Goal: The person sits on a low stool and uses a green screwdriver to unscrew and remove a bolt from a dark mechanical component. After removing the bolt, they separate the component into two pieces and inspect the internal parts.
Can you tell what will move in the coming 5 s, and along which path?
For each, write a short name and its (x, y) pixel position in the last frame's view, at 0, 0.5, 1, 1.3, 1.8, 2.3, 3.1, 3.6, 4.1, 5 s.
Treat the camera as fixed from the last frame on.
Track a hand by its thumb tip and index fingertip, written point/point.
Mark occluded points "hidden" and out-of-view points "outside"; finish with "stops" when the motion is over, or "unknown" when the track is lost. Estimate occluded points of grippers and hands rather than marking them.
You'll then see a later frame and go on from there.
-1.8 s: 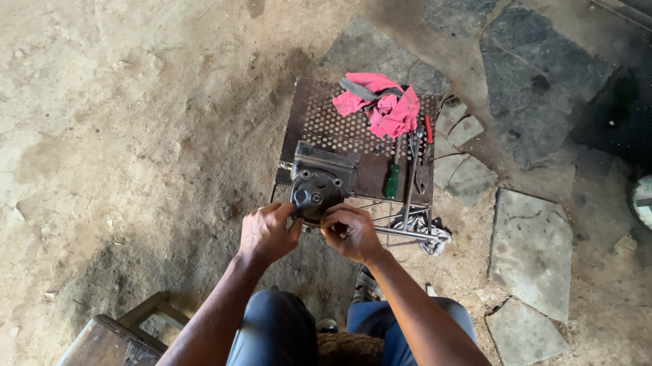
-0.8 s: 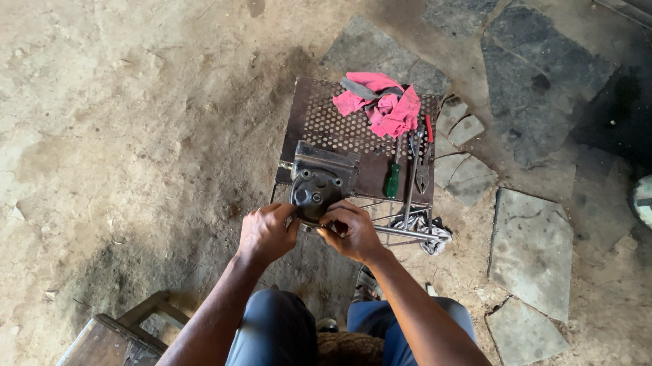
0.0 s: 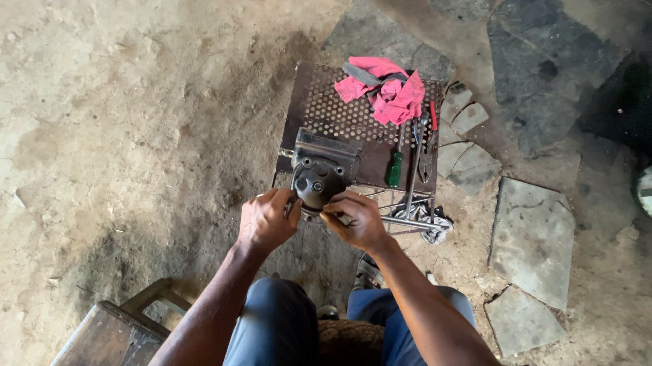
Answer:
small metal bolt: (323, 211) (374, 172) (342, 193) (327, 210) (368, 181) (380, 129) (372, 137) (376, 136) (375, 141) hidden
small metal bolt: (290, 204) (295, 204) (293, 215) (321, 212) hidden hidden hidden hidden hidden hidden
left hand: (298, 200)/(289, 200) (304, 201)/(302, 184) (309, 206)/(309, 192) (321, 217)/(315, 203) (320, 213)/(312, 194) (313, 215)/(314, 195) (313, 216)/(316, 195) (312, 216)/(313, 196) (297, 201)/(297, 189) (323, 197)/(318, 179)
right hand: (322, 215)/(325, 211) (384, 172)/(380, 165) (348, 196)/(348, 185) (332, 217)/(327, 202) (370, 182)/(370, 171) (378, 129)/(380, 122) (378, 135)/(375, 127) (379, 138)/(377, 130) (377, 141)/(376, 132) (402, 165)/(403, 162)

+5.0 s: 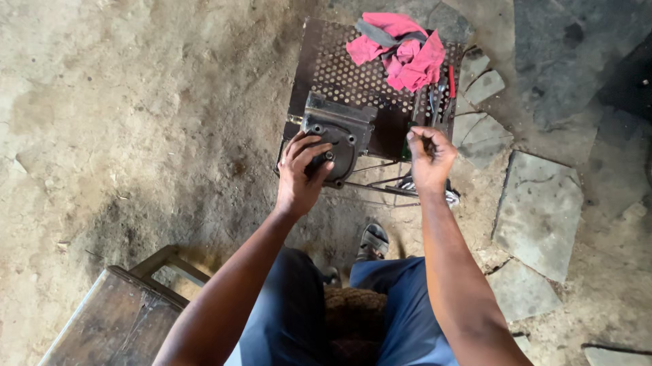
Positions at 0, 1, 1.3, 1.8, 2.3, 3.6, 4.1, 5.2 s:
green-handled screwdriver: (410, 134) (410, 134) (407, 117) (404, 124) (405, 120) (433, 53) (303, 39) (251, 73)
right hand: (413, 133)/(415, 130) (417, 132)/(426, 124) (398, 148)/(419, 139) (404, 152)/(422, 139) (403, 150)/(423, 137) (485, 87)/(522, 71) (401, 120)/(425, 80) (317, 133)/(323, 107)

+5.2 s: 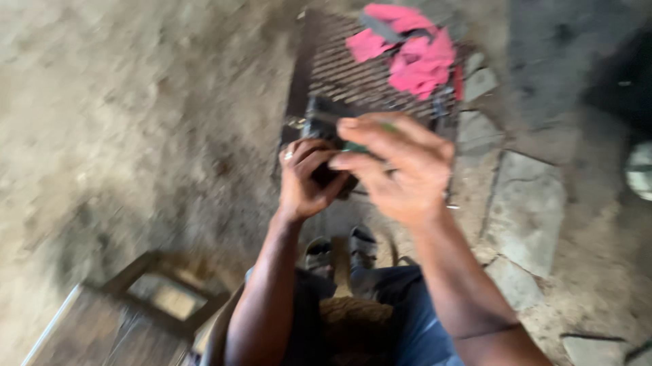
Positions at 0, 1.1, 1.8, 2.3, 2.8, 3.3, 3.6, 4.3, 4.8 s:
left hand: (344, 176)/(337, 153) (351, 169)/(325, 161) (351, 168)/(325, 163) (351, 168)/(325, 162) (352, 168)/(324, 162) (351, 168)/(325, 161) (352, 169)/(325, 163) (332, 181)/(333, 154) (338, 182)/(336, 154)
right hand: (339, 152)/(349, 123) (363, 159)/(370, 120) (355, 161)/(372, 130) (355, 166)/(369, 135) (363, 164)/(368, 129) (356, 168)/(371, 126) (374, 153)/(376, 120) (393, 146)/(389, 104) (389, 148)/(384, 109)

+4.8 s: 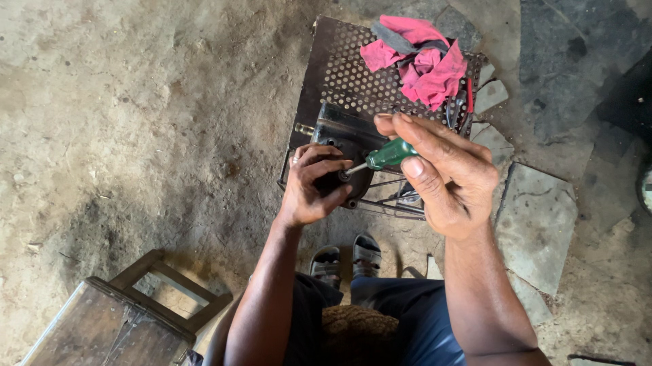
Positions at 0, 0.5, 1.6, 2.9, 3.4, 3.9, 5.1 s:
green-handled screwdriver: (382, 158) (380, 159) (375, 165) (377, 165) (376, 167) (377, 162) (374, 170)
left hand: (348, 191)/(346, 163) (350, 190)/(347, 165) (353, 189)/(342, 146) (349, 214)/(332, 131) stops
right hand: (407, 161)/(404, 123) (404, 163)/(398, 126) (390, 170)/(390, 147) (378, 177)/(394, 143) (394, 174)/(392, 145) (403, 164)/(397, 138) (389, 179)/(383, 150)

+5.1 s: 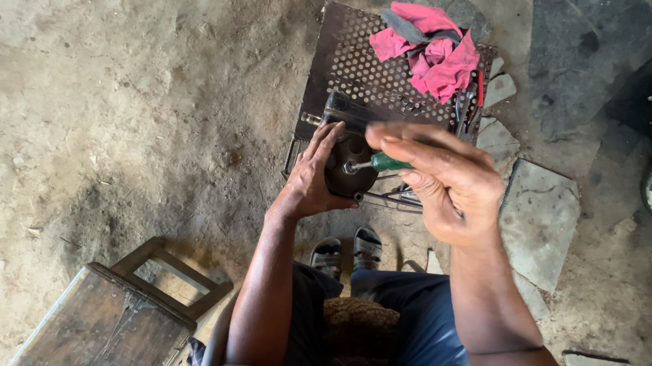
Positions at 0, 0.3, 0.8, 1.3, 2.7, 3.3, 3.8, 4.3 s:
green-handled screwdriver: (384, 162) (389, 156) (385, 165) (387, 158) (500, 142) (409, 132) (403, 134) (401, 138)
left hand: (354, 210)/(341, 122) (355, 210)/(341, 122) (355, 209)/(341, 122) (356, 209)/(336, 119) (357, 182)/(354, 154) (352, 183)/(352, 156) (357, 179)/(352, 155) (363, 176)/(350, 155)
right hand: (400, 171)/(395, 141) (385, 171)/(404, 135) (389, 171)/(402, 136) (407, 167)/(404, 127) (541, 115)/(561, 77) (402, 137)/(414, 117) (397, 142)/(411, 117) (394, 151)/(408, 120)

